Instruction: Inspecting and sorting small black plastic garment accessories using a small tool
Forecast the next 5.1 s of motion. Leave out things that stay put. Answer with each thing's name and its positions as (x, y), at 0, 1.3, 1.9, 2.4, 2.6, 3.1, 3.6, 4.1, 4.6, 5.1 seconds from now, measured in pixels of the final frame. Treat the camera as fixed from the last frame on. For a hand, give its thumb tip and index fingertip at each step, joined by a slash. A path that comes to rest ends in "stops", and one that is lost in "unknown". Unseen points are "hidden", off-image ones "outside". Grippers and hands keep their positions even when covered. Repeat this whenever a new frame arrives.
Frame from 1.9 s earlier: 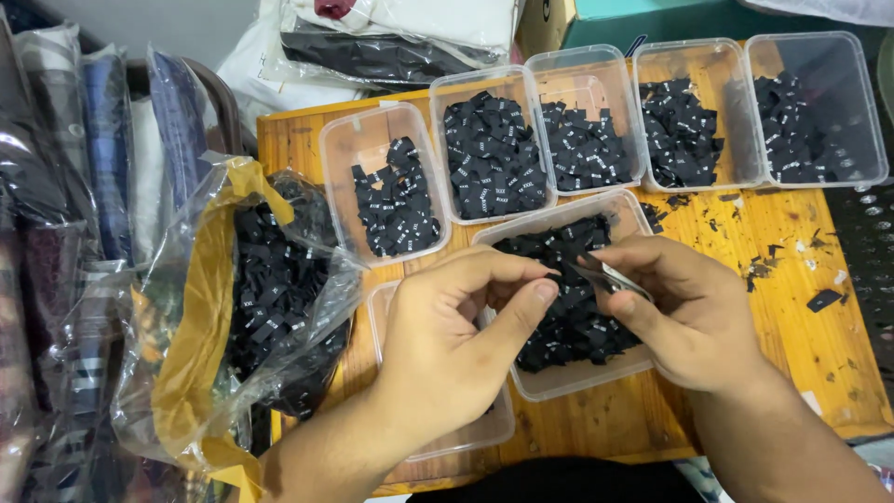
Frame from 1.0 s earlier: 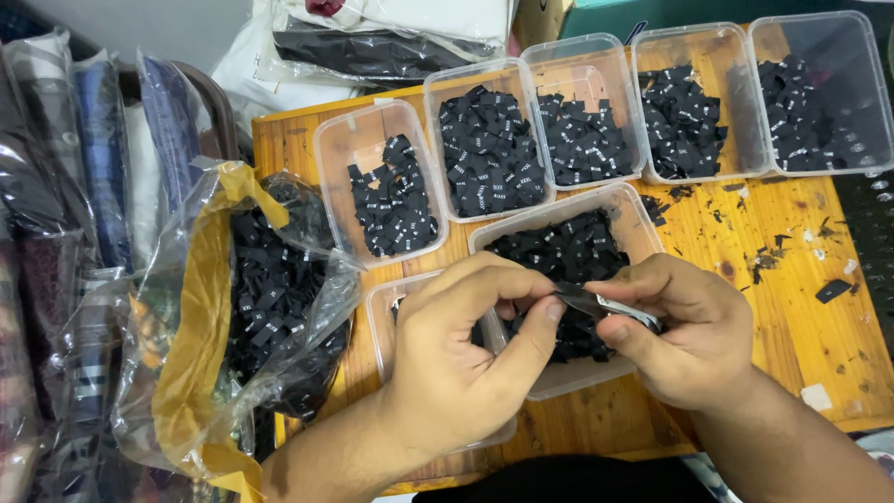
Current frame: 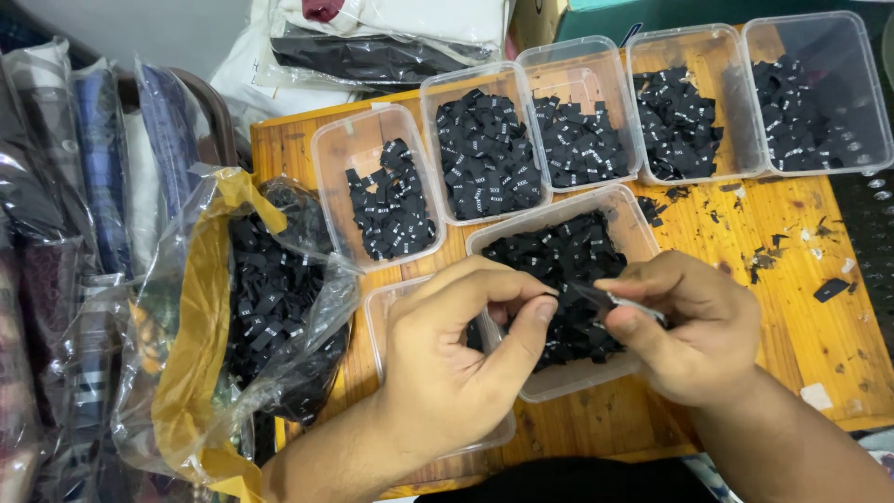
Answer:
metal thread snips: (620, 305) (617, 277) (627, 305) (612, 309) (611, 312) (608, 310) (614, 300) (629, 296) (653, 295) (649, 304)
small black size label: (557, 293) (561, 299) (549, 289) (558, 291) (556, 292) (554, 291) (556, 283) (550, 306) (581, 319) (578, 313)
left hand: (543, 297)/(545, 303) (535, 303)/(560, 290) (537, 297)/(546, 281) (541, 297)/(553, 286) (542, 298)/(553, 292) (543, 303)/(554, 293) (543, 298)/(551, 280) (555, 309)/(541, 277) (577, 333)/(557, 323) (569, 320)/(574, 313)
right hand: (614, 315)/(612, 289) (630, 296)/(628, 272) (616, 323)/(622, 283) (601, 327)/(606, 286) (597, 333)/(601, 288) (596, 331)/(602, 289) (603, 317)/(608, 276) (621, 314)/(626, 274) (594, 319)/(595, 310) (590, 315)/(590, 306)

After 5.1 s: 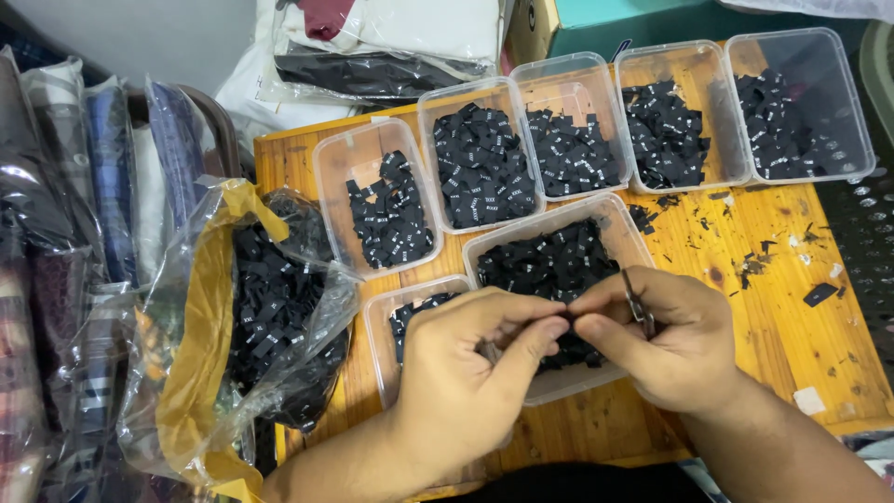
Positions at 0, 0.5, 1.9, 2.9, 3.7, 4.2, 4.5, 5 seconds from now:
metal thread snips: (637, 306) (602, 310) (597, 328) (599, 329) (609, 326) (600, 329) stops
small black size label: (568, 314) (534, 289) (553, 305) (553, 311) stops
left hand: (558, 320)/(563, 314) (531, 300)/(531, 294) (540, 319)/(541, 311) (542, 321)/(542, 317) stops
right hand: (580, 318)/(580, 309) (600, 328)/(586, 289) (592, 345)/(593, 308) (590, 350)/(598, 315) (602, 341)/(604, 313) (596, 349)/(596, 312) stops

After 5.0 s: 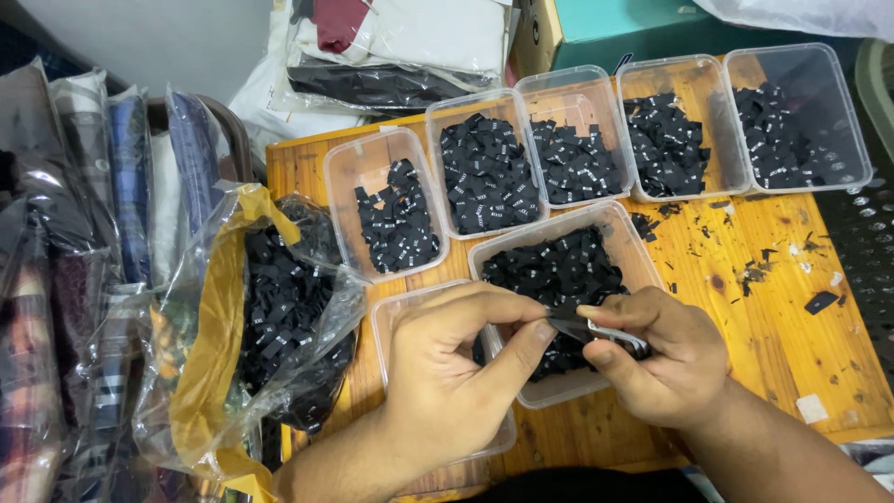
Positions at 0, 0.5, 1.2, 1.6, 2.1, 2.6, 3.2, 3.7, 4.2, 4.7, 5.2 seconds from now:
metal thread snips: (601, 333) (612, 325) (599, 333) (610, 323) (593, 334) (592, 332) (627, 268) (644, 254) (655, 245) (625, 252) (592, 272)
small black size label: (555, 313) (557, 314) (551, 315) (553, 313) (549, 312) (550, 314) (424, 231) (456, 292) hidden hidden hidden
left hand: (544, 321)/(548, 322) (547, 320)/(551, 321) (542, 323)/(546, 328) (543, 319)/(547, 316) (536, 318)/(538, 316) (541, 322)/(540, 319) (425, 246)/(426, 222) (455, 303)/(464, 318) (409, 236)/(420, 236) (409, 253)/(414, 246) unknown
right hand: (594, 347)/(595, 314) (609, 341)/(610, 312) (591, 349)/(592, 316) (606, 341)/(609, 311) (589, 354)/(588, 318) (589, 347)/(587, 316) (644, 300)/(646, 280) (657, 286)/(663, 266) (671, 275)/(674, 257) (600, 268)/(615, 223) (572, 282)/(574, 258)

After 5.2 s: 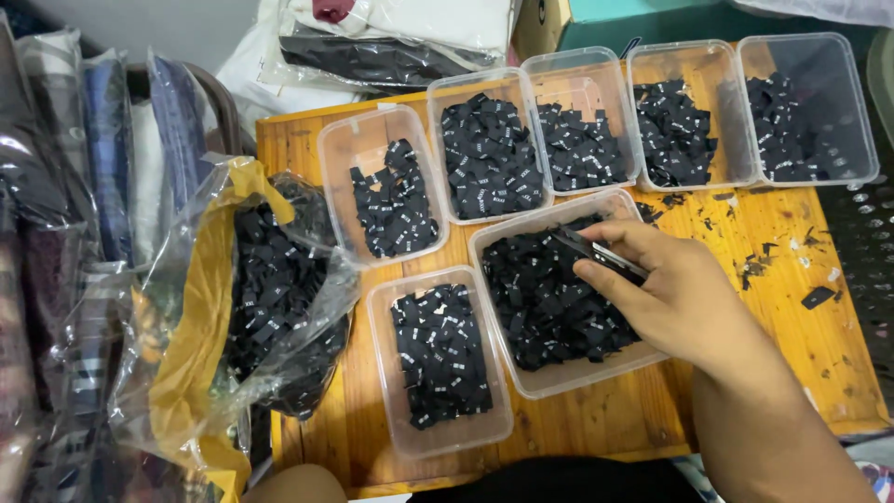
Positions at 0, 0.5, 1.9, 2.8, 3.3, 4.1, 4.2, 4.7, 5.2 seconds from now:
metal thread snips: (603, 257) (615, 282) (579, 295) (589, 342) (598, 384) (597, 321) stops
small black size label: hidden hidden hidden hidden (546, 313) (582, 298) stops
right hand: (582, 267)/(584, 243) (599, 299)/(600, 286) (584, 308)/(577, 295) (540, 284)/(516, 284) (573, 314)/(575, 314) (609, 337)/(573, 332) (613, 338)/(570, 326) (607, 347)/(581, 338) (603, 339)/(582, 341)

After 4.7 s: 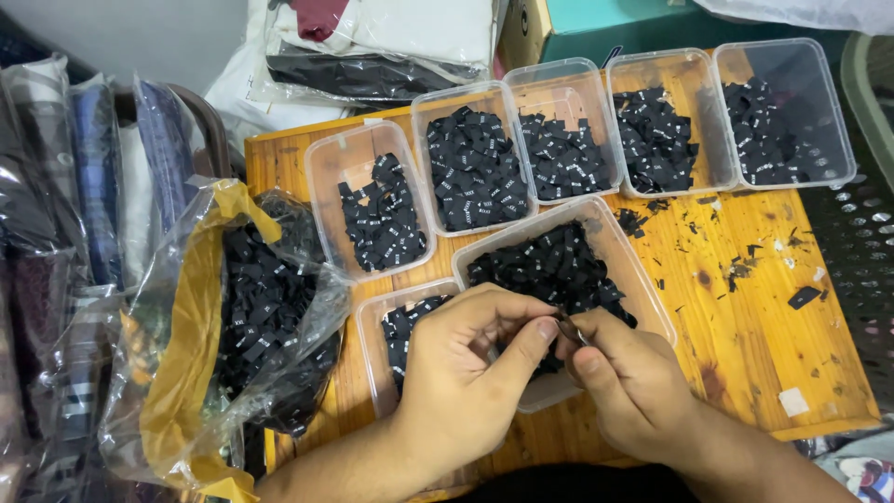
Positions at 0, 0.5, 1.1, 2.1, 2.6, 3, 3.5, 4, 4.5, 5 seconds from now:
metal thread snips: (576, 334) (573, 329) (568, 327) (636, 298) (615, 317) (616, 336) (578, 342) (579, 342) (572, 342) (627, 291)
small black size label: (559, 317) (557, 316) (556, 314) (571, 329) (562, 333) (568, 332) (560, 330) (564, 331) (567, 330) (496, 276)
left hand: (549, 321)/(558, 320) (551, 320)/(558, 325) (548, 318)/(555, 320) (568, 348)/(565, 303) (561, 346)/(543, 345) (562, 346)/(564, 327) (555, 340)/(556, 332) (556, 339)/(557, 331) (555, 336)/(556, 329) (473, 290)/(497, 266)
right hand: (585, 357)/(562, 348) (581, 349)/(564, 351) (579, 345)/(565, 357) (600, 320)/(595, 320) (593, 339)/(565, 318) (637, 333)/(577, 339) (592, 366)/(566, 364) (588, 363)/(561, 352) (592, 350)/(572, 361) (646, 310)/(601, 315)

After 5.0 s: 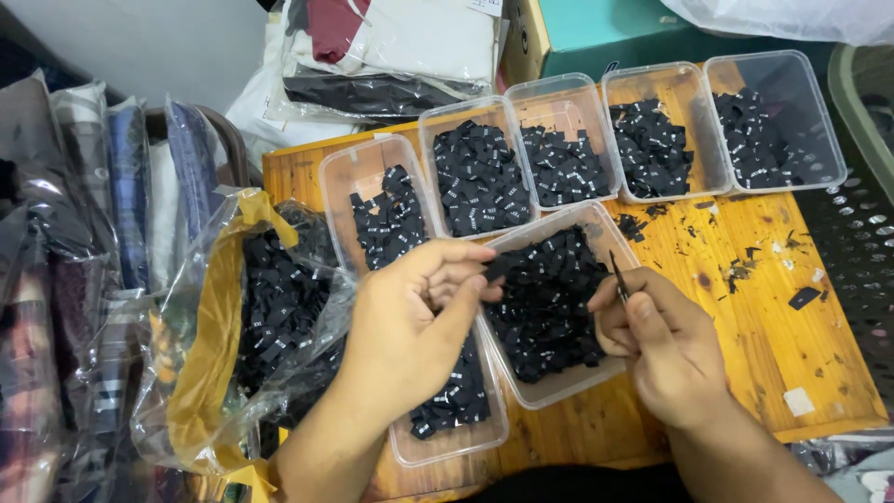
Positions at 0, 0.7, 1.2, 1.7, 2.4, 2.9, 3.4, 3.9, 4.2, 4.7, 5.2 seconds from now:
metal thread snips: (620, 284) (616, 284) (610, 280) (562, 291) (533, 299) (571, 311) (528, 304) (527, 306) (518, 317) (559, 282) (568, 288)
left hand: (474, 281)/(496, 259) (449, 234)/(453, 219) (453, 257)/(483, 222) (469, 281)/(501, 252) (467, 270)/(502, 245) (464, 276)/(499, 249) (470, 272)/(504, 247) (470, 271)/(503, 249) (469, 272)/(503, 250) (499, 303)/(519, 283) (520, 307)/(530, 291)
right hand: (638, 299)/(597, 308) (632, 304)/(593, 306) (624, 306)/(591, 301) (589, 307)/(555, 278) (552, 309)/(526, 281) (579, 323)/(587, 314) (520, 321)/(505, 304) (524, 326)/(503, 303) (520, 329)/(519, 317) (540, 293)/(537, 304) (545, 300)/(546, 314)

